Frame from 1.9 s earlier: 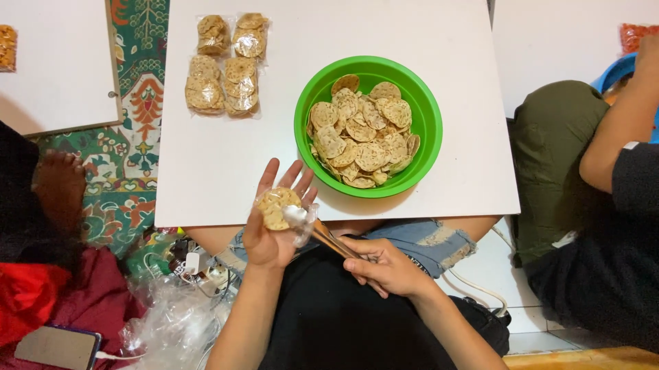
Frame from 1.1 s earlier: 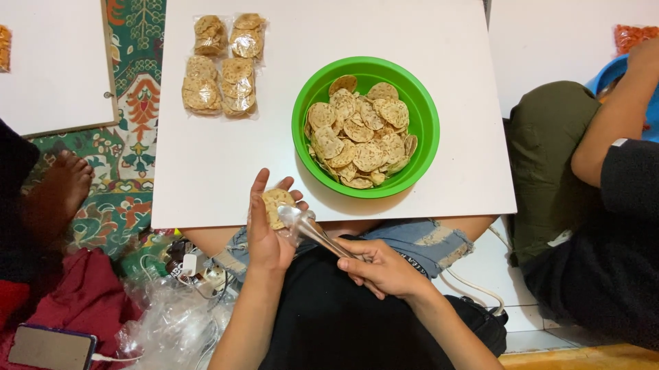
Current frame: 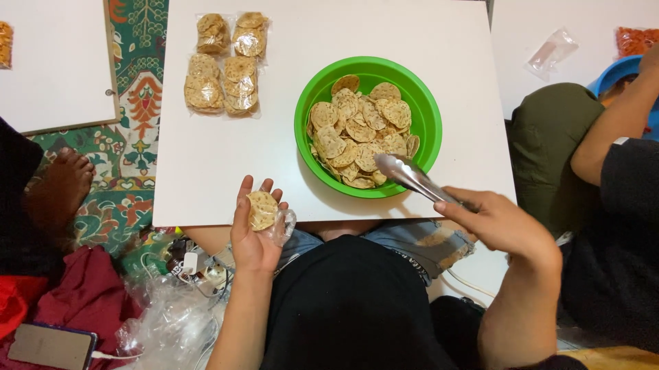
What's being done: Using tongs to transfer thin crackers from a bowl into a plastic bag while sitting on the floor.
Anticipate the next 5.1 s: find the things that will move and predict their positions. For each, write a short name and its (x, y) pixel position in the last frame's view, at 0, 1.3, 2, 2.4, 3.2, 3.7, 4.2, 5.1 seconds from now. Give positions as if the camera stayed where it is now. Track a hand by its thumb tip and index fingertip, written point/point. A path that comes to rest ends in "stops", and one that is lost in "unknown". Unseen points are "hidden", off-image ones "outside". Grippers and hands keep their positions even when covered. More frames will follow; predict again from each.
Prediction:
metal tongs: (422, 185) (406, 160) (427, 134) (430, 138) (388, 214) (376, 208) (361, 216) (351, 227)
clear plastic bag of crackers: (266, 214) (269, 213) (267, 213) (269, 213) (269, 189) (283, 187) (273, 186) (287, 193)
thin round cracker: hidden hidden (379, 117) (379, 117) (321, 211) (316, 199) (293, 195) hidden
left hand: (244, 200)/(248, 177) (249, 200)/(253, 178) (251, 201)/(252, 179) (252, 200)/(253, 179) (245, 188)/(251, 151) (304, 196)/(263, 151) (284, 186)/(262, 151) (283, 187)/(273, 152)
right hand: (443, 206)/(433, 201) (414, 181)/(413, 153) (448, 161)/(456, 129) (441, 158)/(447, 137) (420, 235)/(406, 210) (397, 228)/(387, 201) (387, 239)/(379, 204) (369, 250)/(367, 220)

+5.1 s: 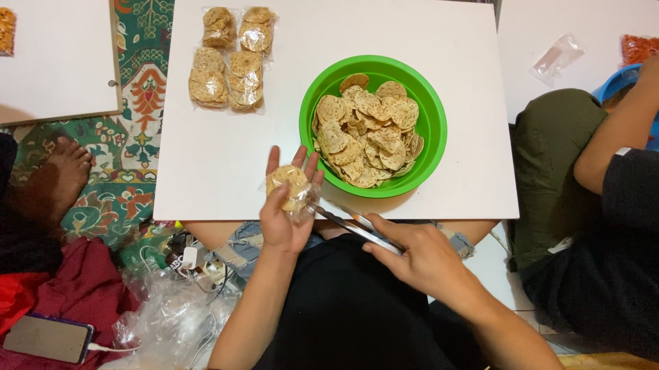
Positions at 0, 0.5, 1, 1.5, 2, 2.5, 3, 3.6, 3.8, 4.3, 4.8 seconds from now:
metal tongs: (355, 226) (342, 227) (352, 224) (351, 224) (358, 216) (360, 217) (363, 213) (369, 216) (369, 214) (379, 221) (380, 223)
clear plastic bag of crackers: (290, 190) (285, 175) (278, 175) (286, 185) (292, 174) (295, 189) (301, 180) (307, 202) (305, 195) (309, 196) (310, 200)
left hand: (287, 184)/(277, 148) (300, 179)/(283, 145) (276, 178)/(274, 145) (257, 177)/(281, 162) (292, 179)/(292, 150) (277, 179)/(280, 153) (303, 195)/(287, 155) (316, 211)/(310, 178) (310, 195)/(307, 170) (309, 193)/(306, 168) (314, 197)/(312, 166)
right hand: (373, 251)/(371, 219) (356, 253)/(357, 218) (366, 246)/(369, 213) (361, 252)/(365, 219) (366, 244)/(373, 213) (372, 246)/(376, 218) (365, 242)/(372, 214) (385, 242)/(385, 214) (382, 241)/(385, 211) (399, 243)/(393, 214) (404, 248)/(395, 215)

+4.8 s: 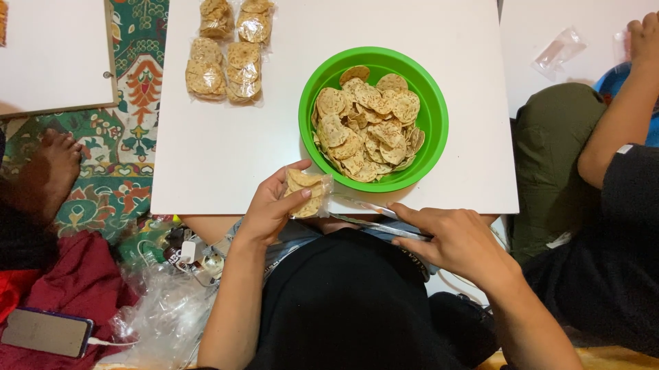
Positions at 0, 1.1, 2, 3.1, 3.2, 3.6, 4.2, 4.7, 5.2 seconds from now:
metal tongs: (378, 218) (376, 220) (377, 226) (391, 220) (391, 229) (384, 256) (374, 245) (372, 234) (383, 199)
clear plastic bag of crackers: (307, 194) (307, 197) (304, 199) (296, 200) (300, 212) (296, 212) (300, 217) (301, 182) (285, 171)
left hand: (311, 191)/(309, 160) (311, 190)/(312, 170) (317, 207)/(312, 175) (296, 188)/(295, 170) (304, 199)/(311, 185) (304, 206)/(310, 196) (317, 217)/(317, 207) (297, 166)/(300, 158) (271, 163)/(267, 158)
right hand: (402, 243)/(393, 209) (399, 244)/(389, 215) (402, 251)/(394, 209) (408, 250)/(396, 219) (409, 260)/(396, 215) (411, 280)/(395, 238) (402, 264)/(391, 234) (401, 261)/(394, 217) (386, 229)/(404, 193)

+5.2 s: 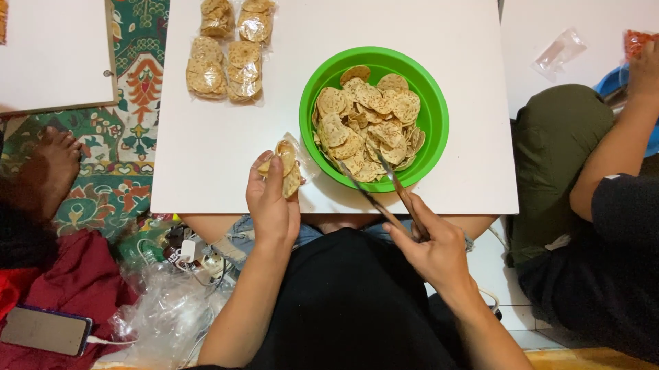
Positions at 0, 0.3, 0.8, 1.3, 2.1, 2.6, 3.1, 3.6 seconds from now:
metal tongs: (386, 197) (375, 200) (375, 229) (384, 228) (411, 179) (381, 169) (425, 138) (361, 161)
clear plastic bag of crackers: (287, 168) (292, 174) (305, 190) (313, 205) (286, 192) stops
left hand: (273, 159)/(269, 155) (286, 167)/(275, 156) (295, 175)/(304, 162) (311, 188)/(318, 178) (270, 187)/(287, 162) (273, 197)/(285, 167) stops
right hand: (388, 228)/(407, 192) (382, 236)/(395, 199) (398, 251)/(372, 230) (408, 253)/(377, 229) (422, 212)/(431, 181) (388, 188)/(400, 176) (431, 167)/(443, 149) (374, 181)/(376, 161)

